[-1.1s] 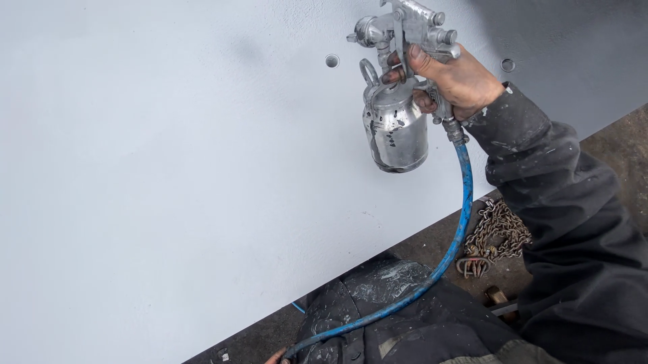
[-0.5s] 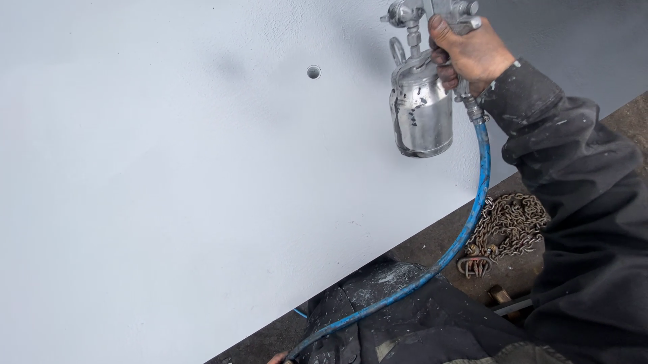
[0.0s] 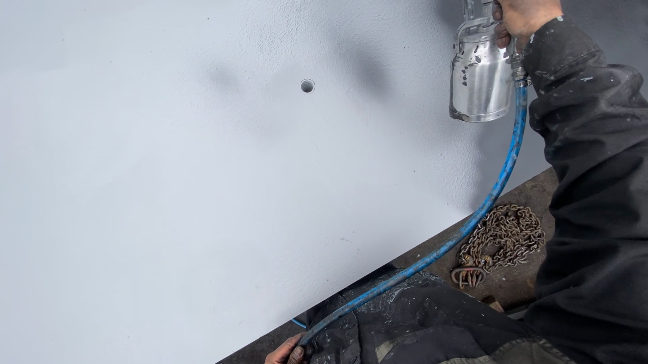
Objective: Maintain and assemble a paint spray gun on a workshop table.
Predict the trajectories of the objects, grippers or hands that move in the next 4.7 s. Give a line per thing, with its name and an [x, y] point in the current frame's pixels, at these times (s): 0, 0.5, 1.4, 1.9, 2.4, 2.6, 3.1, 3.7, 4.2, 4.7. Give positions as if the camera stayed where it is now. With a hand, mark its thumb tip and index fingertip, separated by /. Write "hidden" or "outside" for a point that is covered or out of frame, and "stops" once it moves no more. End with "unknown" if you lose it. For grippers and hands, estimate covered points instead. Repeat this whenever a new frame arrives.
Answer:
silver paint spray gun with cup: [483, 45] [468, 45] [380, 87] [387, 62] [382, 102] [390, 109] [411, 113] [519, 19] [506, 4] [462, 19]
blue air hose: [456, 241] [449, 239] [432, 224] [395, 207] [402, 242] [405, 238] [440, 231] [504, 182] [516, 174] [506, 189]
left hand: [301, 344]/[303, 335] [300, 344]/[303, 334] [364, 305]/[347, 290] unknown
right hand: [497, 2]/[501, 21] outside/[486, 18] [393, 46]/[391, 67] [407, 52]/[400, 52] [402, 87]/[381, 95] [409, 103]/[386, 112] [431, 88]/[414, 103] outside outside outside

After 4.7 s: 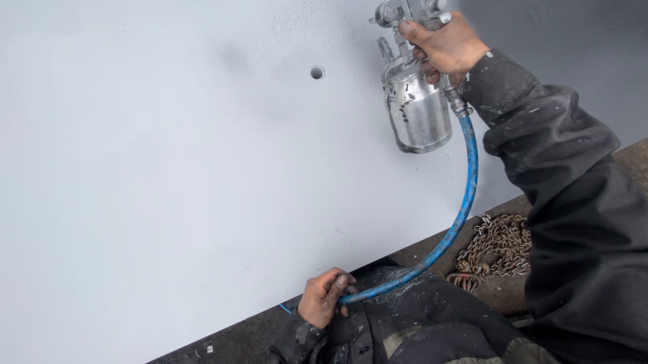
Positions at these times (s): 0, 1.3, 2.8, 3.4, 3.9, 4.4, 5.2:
silver paint spray gun with cup: [417, 73] [466, 93] [479, 157] [395, 185] [370, 186] [456, 82] [470, 26]
blue air hose: [454, 231] [446, 246] [457, 281] [436, 288] [418, 289] [476, 230] [477, 186]
left hand: [345, 277]/[353, 284] [374, 256]/[377, 253] [466, 251]/[467, 227] [429, 261]/[441, 255] [414, 270]/[421, 247] [443, 278]/[447, 252] [422, 264]/[422, 248]
right hand: [405, 26]/[409, 46] [474, 58]/[472, 76] [498, 150]/[481, 154] [419, 207]/[405, 179] [394, 184]/[377, 170] [470, 23]/[468, 55] outside

